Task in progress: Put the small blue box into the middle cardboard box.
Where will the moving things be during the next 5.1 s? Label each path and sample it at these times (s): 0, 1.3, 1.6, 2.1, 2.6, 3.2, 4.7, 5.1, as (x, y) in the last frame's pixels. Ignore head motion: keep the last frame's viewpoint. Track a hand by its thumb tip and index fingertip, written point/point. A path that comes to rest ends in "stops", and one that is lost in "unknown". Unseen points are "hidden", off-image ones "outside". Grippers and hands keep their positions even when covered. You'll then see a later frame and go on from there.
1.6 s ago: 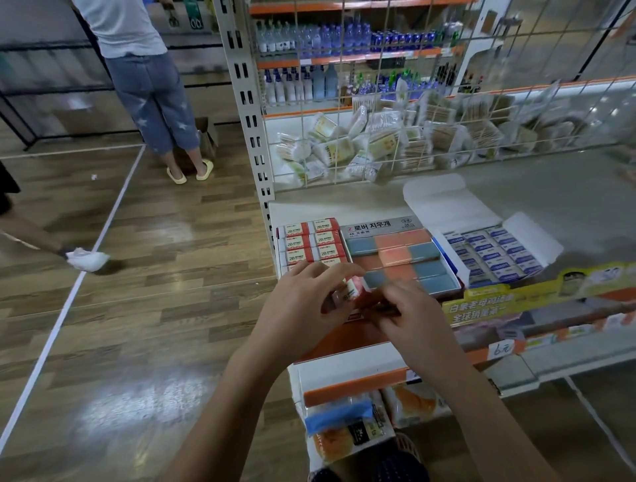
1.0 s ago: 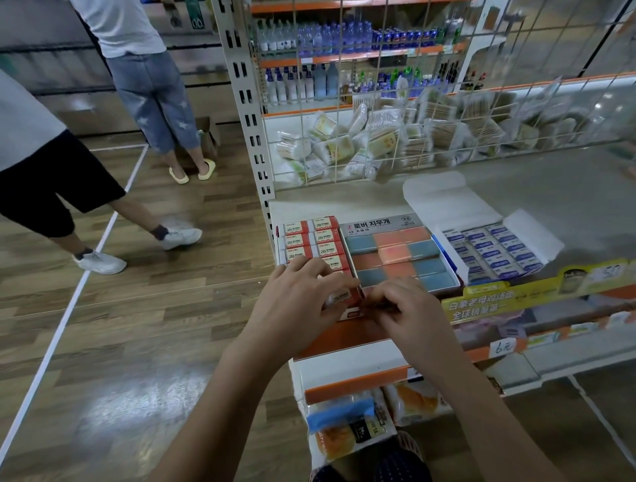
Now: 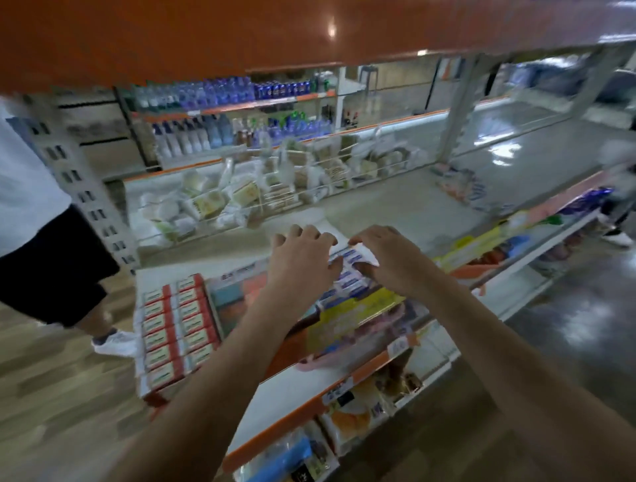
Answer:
blue and white eraser: hidden hidden hidden (477, 192) (470, 201) (391, 283) (336, 240) hidden
blue and white eraser: hidden hidden hidden (487, 176) (477, 195) (393, 255) hidden hidden
left hand: (341, 252)/(334, 233) (475, 193)/(465, 185) (474, 192)/(464, 188) (479, 188)/(465, 180) (472, 204)/(465, 198) (393, 288)/(383, 280) (340, 240)/(331, 234) (345, 244)/(340, 239)
right hand: (354, 260)/(349, 235) (502, 187)/(494, 175) (486, 176)/(470, 168) (487, 175)/(480, 172) (480, 195)/(474, 190) (398, 255)/(390, 249) (360, 245)/(356, 230) (369, 249)/(365, 238)

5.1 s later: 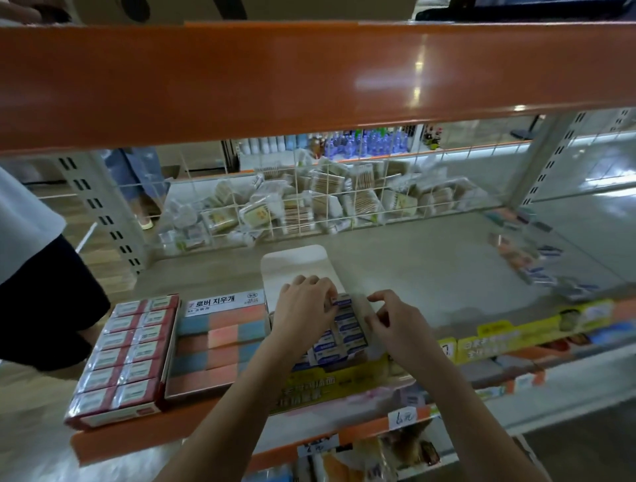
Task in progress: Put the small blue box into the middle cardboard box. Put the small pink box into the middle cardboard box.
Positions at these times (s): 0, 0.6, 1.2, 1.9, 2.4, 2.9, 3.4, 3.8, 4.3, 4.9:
small pink eraser box: (501, 243) (501, 243) (501, 243) (501, 243) (505, 243) (530, 236) (534, 251) (453, 273) (299, 313) (223, 334)
blue and white eraser: hidden hidden hidden hidden (548, 254) (570, 246) (569, 256) (495, 269) (354, 311) (289, 322)
left hand: (339, 297)/(336, 288) (337, 296)/(334, 287) (422, 270)/(414, 259) (520, 239)/(497, 241) (517, 240)/(502, 233) (525, 228)/(534, 225) (541, 259)/(547, 242) (458, 280)/(468, 262) (306, 323)/(308, 302) (228, 345)/(228, 325)
right hand: (365, 310)/(367, 294) (369, 312)/(369, 295) (443, 290)/(441, 273) (567, 259)/(554, 246) (557, 254)/(552, 246) (572, 248)/(570, 240) (573, 261)/(568, 249) (501, 273)/(494, 264) (359, 312)/(347, 301) (288, 323)/(282, 312)

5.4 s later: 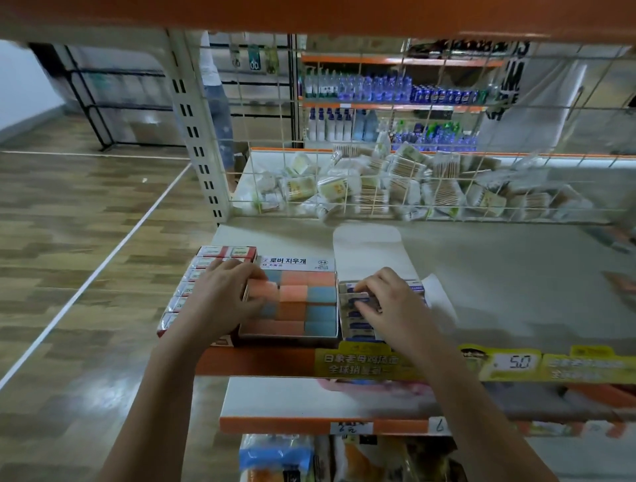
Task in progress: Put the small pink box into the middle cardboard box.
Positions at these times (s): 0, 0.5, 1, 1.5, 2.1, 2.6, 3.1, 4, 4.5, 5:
small light blue eraser box: hidden hidden hidden hidden hidden (616, 233) (617, 242) (559, 298) (381, 302) (304, 298)
blue and white eraser: hidden hidden hidden hidden outside outside outside outside (435, 287) (396, 293)
left hand: (263, 297)/(265, 276) (272, 285)/(274, 274) (330, 252)/(332, 242) (586, 252)/(578, 236) (627, 239)/(619, 230) (607, 237)/(605, 225) (607, 242)/(597, 233) (537, 311)/(520, 290) (369, 319)/(367, 294) (301, 311)/(296, 292)
right hand: (355, 295)/(353, 285) (324, 303)/(332, 303) (358, 291)/(358, 281) (584, 288)/(583, 272) outside outside outside (556, 297)/(557, 284) (408, 295)/(400, 281) (387, 296)/(381, 287)

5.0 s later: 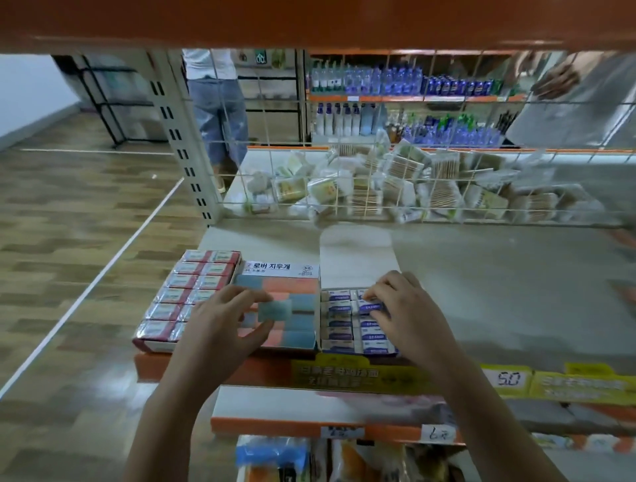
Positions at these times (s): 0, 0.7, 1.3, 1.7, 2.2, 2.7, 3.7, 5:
small light blue eraser box: (274, 311) (300, 317) stops
small pink eraser box: (634, 237) (634, 237) (634, 237) (634, 237) (634, 237) (634, 238) (633, 286) (365, 295)
blue and white eraser: outside outside outside outside outside outside (613, 277) (395, 305)
left hand: (274, 323)/(274, 301) (294, 328)/(293, 312) (552, 257)/(531, 253) outside (633, 237)/outside (626, 234)/(618, 235) (608, 295)/(596, 273) (357, 301)/(350, 275)
right hand: (371, 306)/(365, 296) (362, 306)/(363, 295) (560, 293)/(552, 273) outside outside outside outside (414, 301)/(404, 294)

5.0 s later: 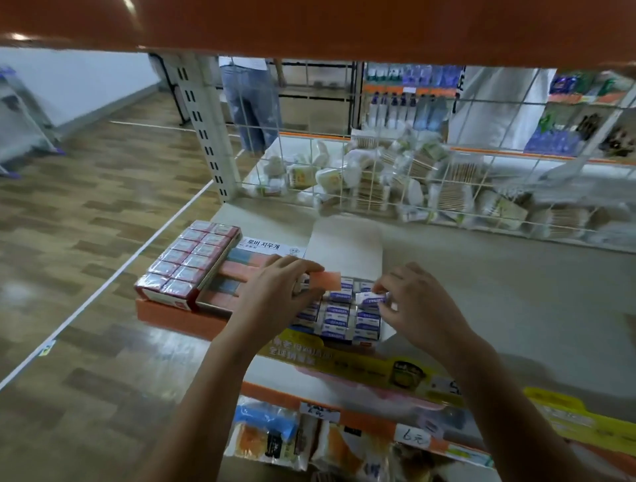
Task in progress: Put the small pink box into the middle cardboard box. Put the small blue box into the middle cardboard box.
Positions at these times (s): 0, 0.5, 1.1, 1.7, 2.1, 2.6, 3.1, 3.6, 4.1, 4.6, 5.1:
small pink eraser box: (325, 281) (295, 278) (239, 287) (244, 288) stops
blue and white eraser: hidden hidden hidden hidden hidden hidden outside outside (534, 296) (407, 278) (304, 263)
blue and white eraser: hidden hidden hidden hidden hidden hidden outside outside (569, 309) (449, 285) (341, 292)
left hand: (321, 287)/(322, 262) (290, 285)/(296, 261) (241, 289)/(246, 271) (289, 256)/(300, 247) (504, 325)/(508, 308) outside outside outside (527, 298)/(531, 287) (411, 276)/(423, 262) (308, 269)/(309, 255)
right hand: (382, 297)/(375, 289) (374, 306)/(373, 301) (272, 292)/(285, 288) (334, 289)/(341, 284) (534, 375)/(538, 365) outside outside outside (575, 313)/(586, 305) (444, 299)/(451, 283) (337, 298)/(340, 283)

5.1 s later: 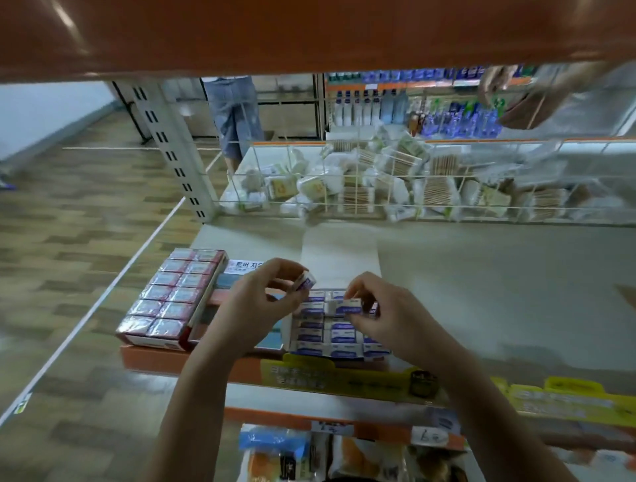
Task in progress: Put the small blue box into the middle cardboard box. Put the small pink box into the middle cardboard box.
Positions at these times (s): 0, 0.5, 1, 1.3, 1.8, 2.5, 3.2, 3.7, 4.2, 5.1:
blue and white eraser: (304, 282) (278, 286) (314, 289) (343, 317) (342, 319) hidden hidden hidden hidden hidden
blue and white eraser: (346, 306) (313, 319) (343, 309) hidden hidden hidden hidden hidden hidden hidden
blue and white eraser: outside outside outside outside outside outside outside outside outside (323, 292)
blue and white eraser: outside outside outside outside outside outside outside outside outside (372, 307)
left hand: (309, 288)/(309, 273) (282, 290)/(291, 273) (320, 295)/(323, 283) (355, 317)/(358, 299) (351, 314)/(362, 296) (399, 282)/(403, 271) outside outside outside/(634, 296) (315, 295)/(319, 285)
right hand: (343, 314)/(345, 298) (305, 317)/(304, 302) (329, 312)/(333, 294) (395, 297)/(403, 282) (399, 300)/(405, 301) (447, 294)/(454, 296) outside outside outside (375, 309)/(369, 298)

